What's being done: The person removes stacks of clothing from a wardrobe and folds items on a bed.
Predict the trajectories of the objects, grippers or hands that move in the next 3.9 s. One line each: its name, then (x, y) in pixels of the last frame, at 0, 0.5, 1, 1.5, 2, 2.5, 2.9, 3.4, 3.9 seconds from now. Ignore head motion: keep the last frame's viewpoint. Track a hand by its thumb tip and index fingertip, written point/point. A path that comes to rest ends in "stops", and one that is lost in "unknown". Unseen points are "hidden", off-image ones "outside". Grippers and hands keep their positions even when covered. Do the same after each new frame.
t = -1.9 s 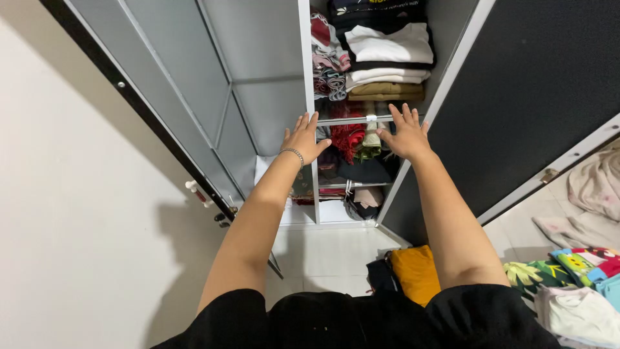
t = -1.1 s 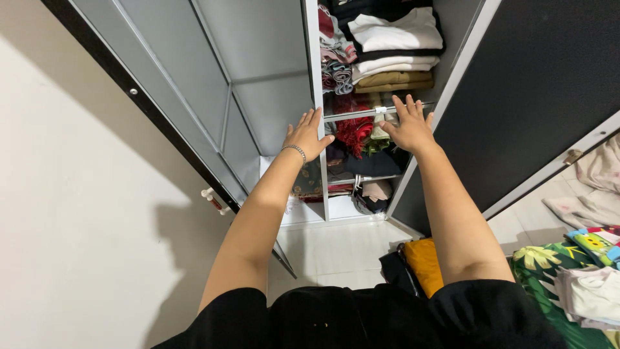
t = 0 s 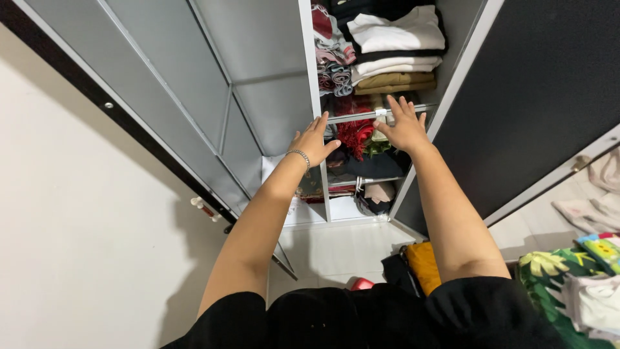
stack of folded shirts with white top: (397, 45) (397, 45) (397, 45) (385, 65) (395, 62) (413, 75) (416, 85) (424, 102) (422, 168)
left hand: (338, 143)/(325, 111) (360, 129)/(341, 107) (349, 133)/(337, 130) (344, 130)/(341, 132) (334, 132)/(338, 135) (324, 122)/(334, 132) (341, 112)/(348, 128) (342, 149)/(349, 142) (326, 181)/(338, 179)
right hand: (374, 125)/(390, 96) (395, 107)/(407, 89) (402, 112)/(423, 106) (399, 122)/(406, 112) (399, 134)/(404, 130) (443, 140)/(427, 141) (432, 130)/(415, 138) (432, 156)/(423, 157) (432, 190)/(420, 191)

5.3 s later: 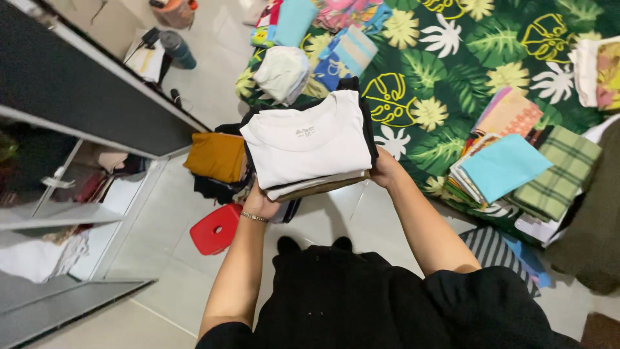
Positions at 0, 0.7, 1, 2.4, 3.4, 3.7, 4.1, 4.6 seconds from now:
stack of folded shirts with white top: (308, 143) (383, 118) (399, 110) (330, 68) (315, 24) stops
left hand: (261, 169)/(279, 162) (361, 92)/(372, 100) (385, 74)/(393, 83) (328, 67)/(329, 70) (296, 177)/(290, 177) (260, 217)/(256, 216) (200, 259)/(195, 255) (131, 246)/(133, 241)
right hand: (363, 143)/(353, 145) (452, 111)/(441, 110) (469, 95)/(458, 98) (376, 8)/(371, 11) (322, 96)/(315, 95) (273, 131)/(266, 130) (208, 158)/(203, 158) (135, 140)/(130, 140)

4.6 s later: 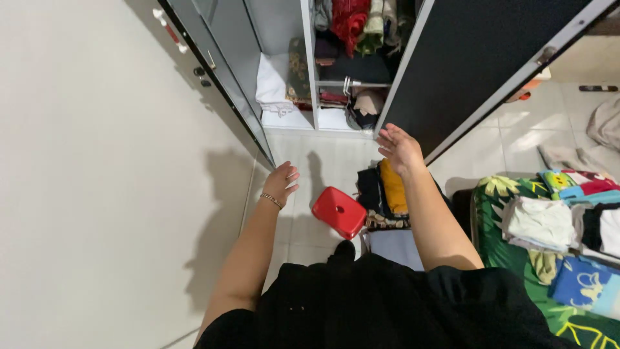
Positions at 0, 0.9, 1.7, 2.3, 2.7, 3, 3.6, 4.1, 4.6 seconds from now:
left hand: (286, 167)/(290, 163) (302, 36)/(306, 34) outside outside outside outside outside outside outside
right hand: (391, 131)/(387, 125) (386, 14)/(383, 9) outside outside outside outside outside outside outside

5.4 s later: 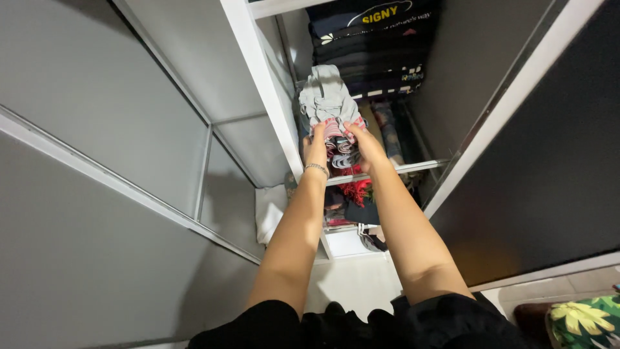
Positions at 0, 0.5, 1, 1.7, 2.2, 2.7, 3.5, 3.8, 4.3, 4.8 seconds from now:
stack of grey underwear with pink bands: (331, 114) (352, 170) (444, 284) outside outside outside outside outside outside outside
left hand: (322, 123)/(317, 130) (339, 172)/(334, 171) (418, 273)/(411, 264) outside outside outside outside outside outside outside
right hand: (347, 124)/(342, 123) (369, 171)/(362, 166) (454, 287)/(443, 277) outside outside outside outside outside outside outside

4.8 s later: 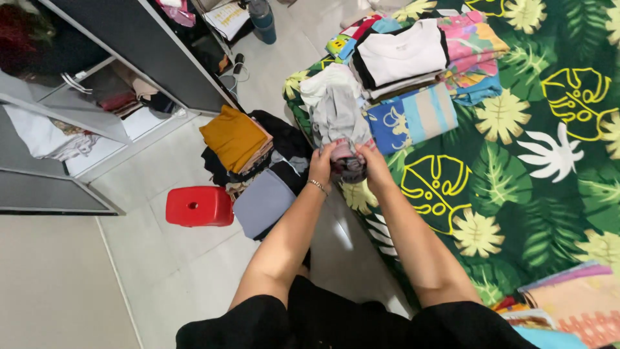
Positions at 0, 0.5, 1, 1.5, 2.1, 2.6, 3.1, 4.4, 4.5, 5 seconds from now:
stack of grey underwear with pink bands: (342, 129) (342, 76) (343, 81) (361, 91) stops
red plastic stool: (199, 207) (199, 207) (199, 207) (199, 207) (193, 208) (228, 270) hidden hidden hidden hidden
blue turtle-print cloth with stripes: (412, 118) (412, 118) (412, 118) (412, 118) (412, 118) (412, 118) (421, 135) (426, 183) (423, 192) (423, 243)
left hand: (332, 144)/(332, 145) (342, 93)/(330, 78) (315, 113)/(311, 102) (283, 154)/(283, 149) (210, 208)/(194, 204) (229, 231)/(217, 230) (331, 174)/(331, 179) (395, 187)/(395, 178) (385, 195)/(391, 186) (377, 236)/(375, 232)
right hand: (359, 146)/(356, 142) (354, 92)/(371, 74) (359, 93)/(373, 73) (365, 124)/(380, 107) (342, 160)/(349, 149) (355, 171)/(364, 160) (397, 159)/(407, 150) (424, 208)/(432, 195) (420, 221)/(428, 209) (461, 271)/(459, 263)

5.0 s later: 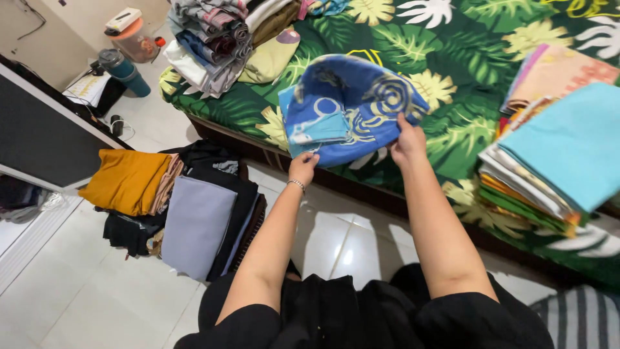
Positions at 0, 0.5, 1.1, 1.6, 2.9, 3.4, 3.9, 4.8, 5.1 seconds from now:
blue turtle-print cloth with stripes: (351, 110) (369, 125) (361, 132) (364, 133) (374, 120) (370, 118) (370, 119) (404, 84) (458, 9)
left hand: (318, 156)/(315, 157) (319, 158)/(322, 155) (328, 131)/(340, 129) (331, 137)/(337, 131) (329, 161)/(328, 156) (331, 149)/(329, 151) (335, 142)/(332, 144) (333, 17)/(334, 14) outside
right hand: (401, 115)/(395, 112) (434, 152)/(454, 132) (433, 133)/(446, 109) (436, 155)/(436, 140) (427, 159)/(451, 140) (425, 161)/(437, 143) (420, 162)/(436, 144) (508, 36)/(512, 21) outside

